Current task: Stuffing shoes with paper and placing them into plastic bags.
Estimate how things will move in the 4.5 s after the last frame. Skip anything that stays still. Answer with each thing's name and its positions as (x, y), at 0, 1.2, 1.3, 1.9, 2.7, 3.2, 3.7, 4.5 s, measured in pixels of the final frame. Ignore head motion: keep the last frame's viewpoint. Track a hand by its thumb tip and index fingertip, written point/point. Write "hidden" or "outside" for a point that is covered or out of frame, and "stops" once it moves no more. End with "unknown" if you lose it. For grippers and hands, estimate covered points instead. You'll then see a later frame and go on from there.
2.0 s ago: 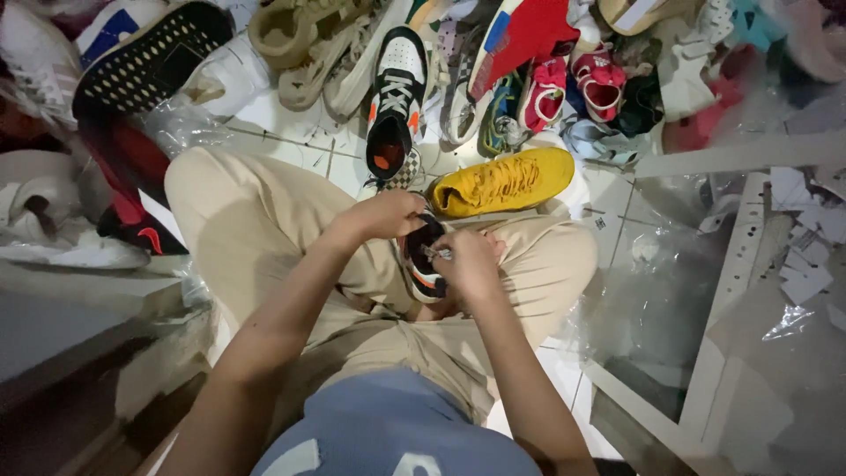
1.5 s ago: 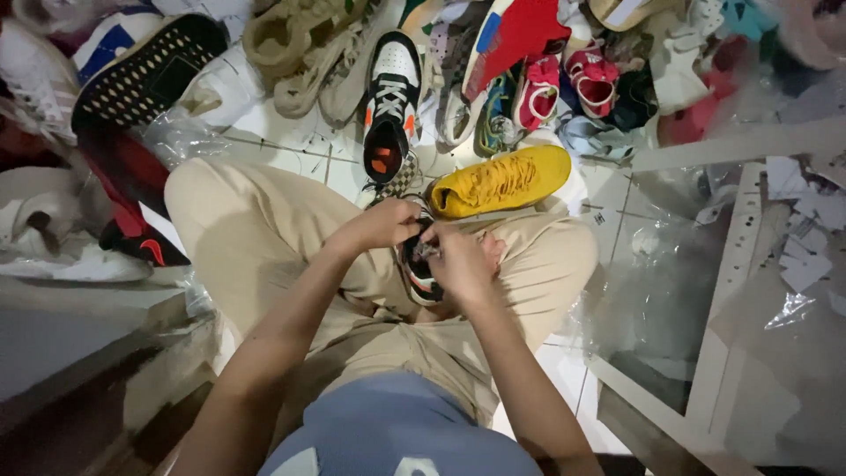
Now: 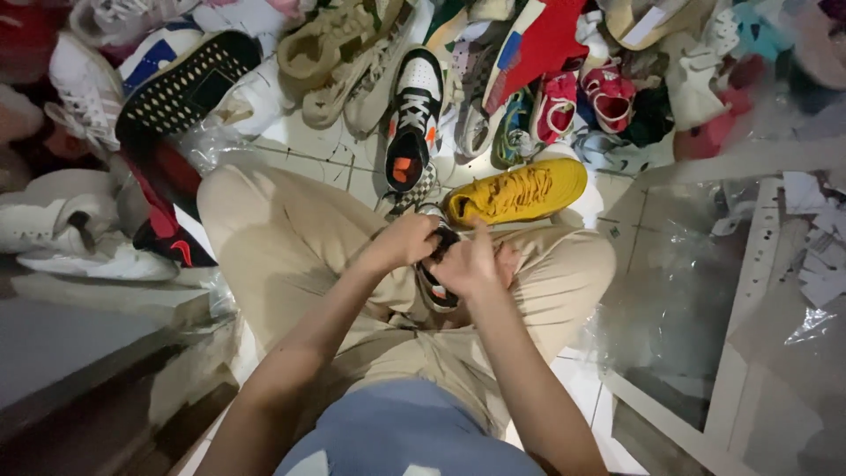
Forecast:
left hand: (437, 238)/(430, 239) (442, 245)/(436, 243) (443, 245)/(437, 244) (441, 236)/(442, 233) (439, 239)/(446, 225) (436, 246)/(434, 240) stops
right hand: (480, 214)/(436, 226) (472, 210)/(437, 223) (474, 210)/(438, 223) (459, 212)/(433, 215) (484, 222)/(446, 226) (476, 236)/(455, 244) (473, 226)/(439, 229) (471, 219)/(430, 225)

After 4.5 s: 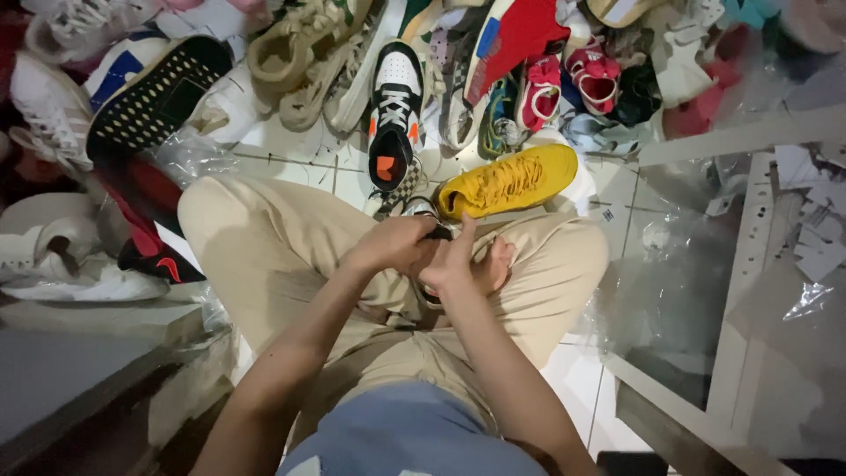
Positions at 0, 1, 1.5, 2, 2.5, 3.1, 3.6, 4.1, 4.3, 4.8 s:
yellow sneaker: (508, 182) (508, 182) (508, 182) (508, 182) (508, 182) (508, 182) (508, 182) (509, 185) (524, 182) (555, 169)
right hand: (462, 214)/(422, 222) (450, 209)/(426, 217) (458, 207)/(434, 220) (466, 217)/(447, 225) (457, 217)/(433, 224) (457, 210)/(433, 217) (457, 218)/(425, 226) (441, 212)/(457, 180) (465, 217)/(469, 197) (480, 194)/(492, 180)

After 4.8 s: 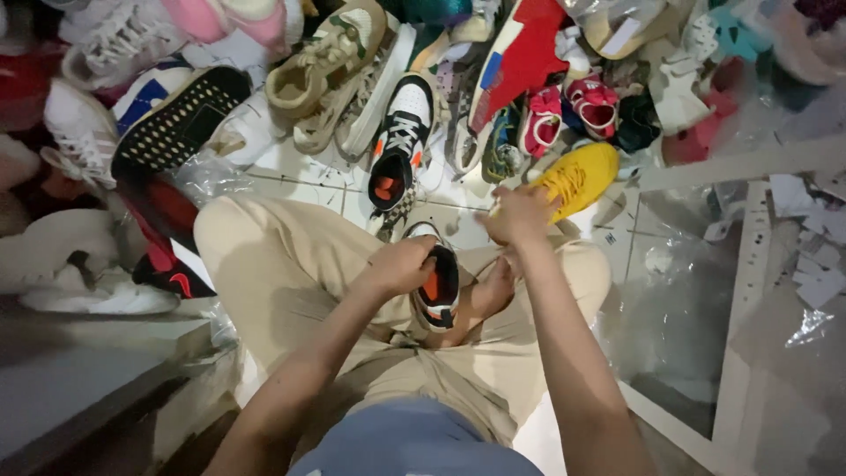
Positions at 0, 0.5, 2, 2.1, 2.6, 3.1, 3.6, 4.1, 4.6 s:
black, white and orange sneaker: (432, 275) (436, 271) (446, 255) (446, 256) (443, 250) (439, 241) stops
left hand: (434, 260)/(433, 252) (438, 266)/(442, 254) (443, 233)/(441, 221) (443, 235)/(441, 221) (439, 238)/(440, 233) (438, 240)/(442, 226) (434, 242)/(433, 242) stops
right hand: (485, 213)/(496, 200) (503, 174)/(514, 157) (464, 257)/(474, 245) (453, 258)/(463, 251) (477, 244)/(466, 232) (454, 210)/(437, 222) (470, 216)/(436, 219) (461, 212)/(444, 231) (460, 216)/(431, 220)

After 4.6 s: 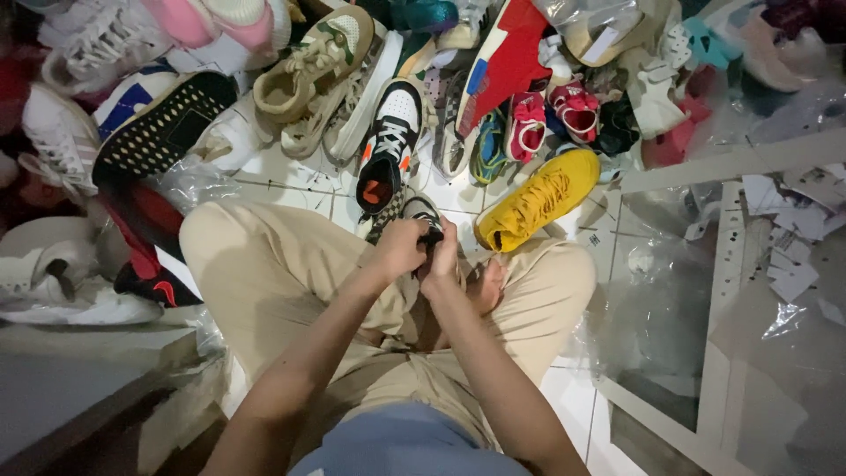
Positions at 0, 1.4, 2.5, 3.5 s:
crumpled grey-white paper: hidden hidden (616, 97) (484, 265)
left hand: (423, 243)/(419, 246) (417, 246)/(417, 243) (421, 252)/(417, 243) (475, 287)/(488, 215)
right hand: (448, 218)/(419, 222) (594, 107)/(608, 88) (604, 109)/(609, 116) (487, 271)/(495, 245)

